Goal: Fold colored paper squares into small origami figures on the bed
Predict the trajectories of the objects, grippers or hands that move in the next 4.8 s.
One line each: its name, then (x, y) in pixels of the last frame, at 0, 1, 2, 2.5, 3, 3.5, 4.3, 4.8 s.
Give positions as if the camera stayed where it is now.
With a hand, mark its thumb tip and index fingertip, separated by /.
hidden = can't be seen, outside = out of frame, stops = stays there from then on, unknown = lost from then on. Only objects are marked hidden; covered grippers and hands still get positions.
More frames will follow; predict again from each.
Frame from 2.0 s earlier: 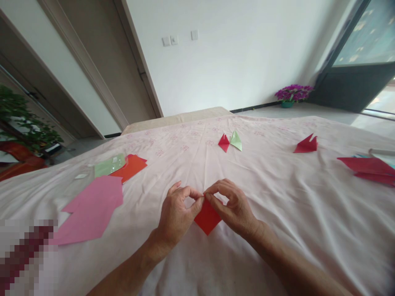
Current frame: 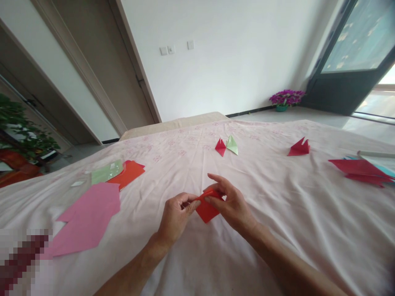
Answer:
orange-red folded origami paper: (207, 206) (178, 181) (181, 167) (183, 167) (185, 169) (186, 171) stops
left hand: (200, 200)/(201, 200) (170, 186)/(177, 182) (177, 170)/(182, 169) (178, 171)/(184, 170) (180, 172)/(184, 171) (182, 173)/(183, 173) (186, 174)/(188, 173) (188, 175)/(189, 174)
right hand: (208, 197)/(209, 175) (197, 187)/(199, 172) (193, 171)/(195, 165) (193, 172)/(192, 166) (196, 174)/(190, 165) (200, 172)/(194, 168) (192, 176)/(189, 175) (191, 173)/(191, 174)

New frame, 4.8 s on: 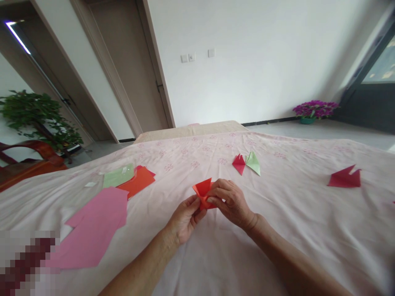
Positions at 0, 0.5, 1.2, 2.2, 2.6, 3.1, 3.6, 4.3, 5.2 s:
orange-red folded origami paper: (204, 194) (201, 190) (200, 187) (201, 190) (199, 190) (201, 192) (206, 196) (206, 200) (204, 197)
right hand: (207, 198)/(207, 198) (211, 196)/(207, 194) (208, 201)/(201, 194) (210, 196)/(208, 195) (209, 194)/(208, 193) (214, 187)/(210, 185) (216, 186)/(212, 182) (216, 186)/(215, 191) (216, 181)/(214, 180)

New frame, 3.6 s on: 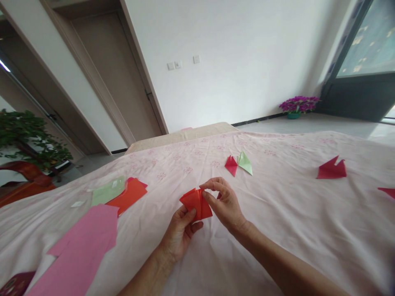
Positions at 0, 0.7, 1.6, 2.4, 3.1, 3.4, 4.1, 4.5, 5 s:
orange-red folded origami paper: (197, 204) (198, 208) (196, 205) (196, 206) (184, 196) (187, 199) (189, 200) stops
left hand: (197, 209)/(198, 200) (197, 212)/(199, 204) (196, 209)/(198, 202) (196, 206)/(198, 199) (183, 201)/(185, 201) (187, 203)/(191, 201) (187, 204)/(190, 201) stops
right hand: (207, 192)/(202, 189) (206, 193)/(206, 198) (205, 188)/(204, 186) (196, 195)/(196, 204) (199, 207)/(201, 192) (198, 207)/(195, 199) (195, 216)/(192, 191) (194, 220)/(192, 189) (194, 217)/(198, 203)

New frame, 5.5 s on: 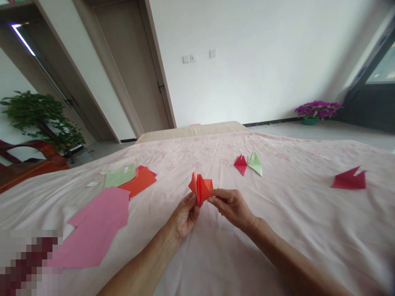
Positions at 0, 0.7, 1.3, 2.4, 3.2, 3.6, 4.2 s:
orange-red folded origami paper: (201, 188) (202, 191) (198, 187) (195, 189) (195, 195) stops
left hand: (197, 195)/(198, 192) (204, 200)/(204, 195) (203, 199)/(201, 193) (205, 200)/(202, 197) (206, 199)/(202, 198) (207, 201)/(203, 200) (208, 205)/(207, 203)
right hand: (208, 199)/(205, 198) (209, 192)/(210, 191) (208, 201)/(205, 193) (209, 200)/(204, 188) (207, 200)/(205, 194) (207, 202)/(204, 200) (210, 202)/(207, 204)

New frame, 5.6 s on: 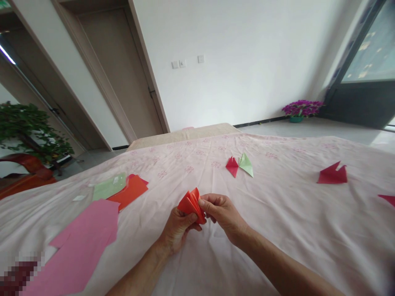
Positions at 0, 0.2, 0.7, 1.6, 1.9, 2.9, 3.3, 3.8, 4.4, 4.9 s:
orange-red folded origami paper: (192, 205) (192, 205) (193, 206) (199, 205) (195, 201) (189, 195) (188, 194) (187, 196) (190, 199) (189, 200)
left hand: (199, 214)/(200, 214) (199, 214)/(200, 212) (198, 213)/(200, 215) (203, 215)/(204, 211) (199, 209)/(200, 204) (193, 205)/(195, 204) (192, 207)/(194, 209) (194, 208)/(193, 209) (195, 208)/(193, 210) (200, 210)/(202, 209)
right hand: (198, 199)/(198, 212) (198, 199)/(201, 211) (201, 194)/(202, 212) (208, 193)/(211, 203) (204, 195)/(202, 201) (202, 198)/(206, 197) (205, 212)/(195, 203) (203, 213)/(200, 205) (200, 216)/(195, 206) (204, 210)/(197, 206)

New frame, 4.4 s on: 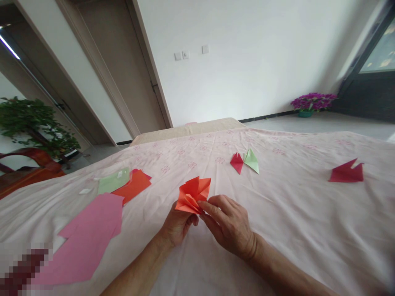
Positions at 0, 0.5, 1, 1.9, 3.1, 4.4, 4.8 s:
orange-red folded origami paper: (193, 196) (193, 196) (193, 201) (189, 214) (187, 221) stops
left hand: (199, 205)/(197, 207) (204, 207)/(206, 206) (186, 203)/(185, 196) (185, 205)/(183, 205) (191, 202)/(190, 191) (189, 206)/(192, 194) (187, 206)/(190, 193)
right hand: (204, 214)/(199, 203) (208, 208)/(201, 203) (210, 208)/(200, 203) (202, 219)/(198, 219) (200, 219)/(196, 220) stops

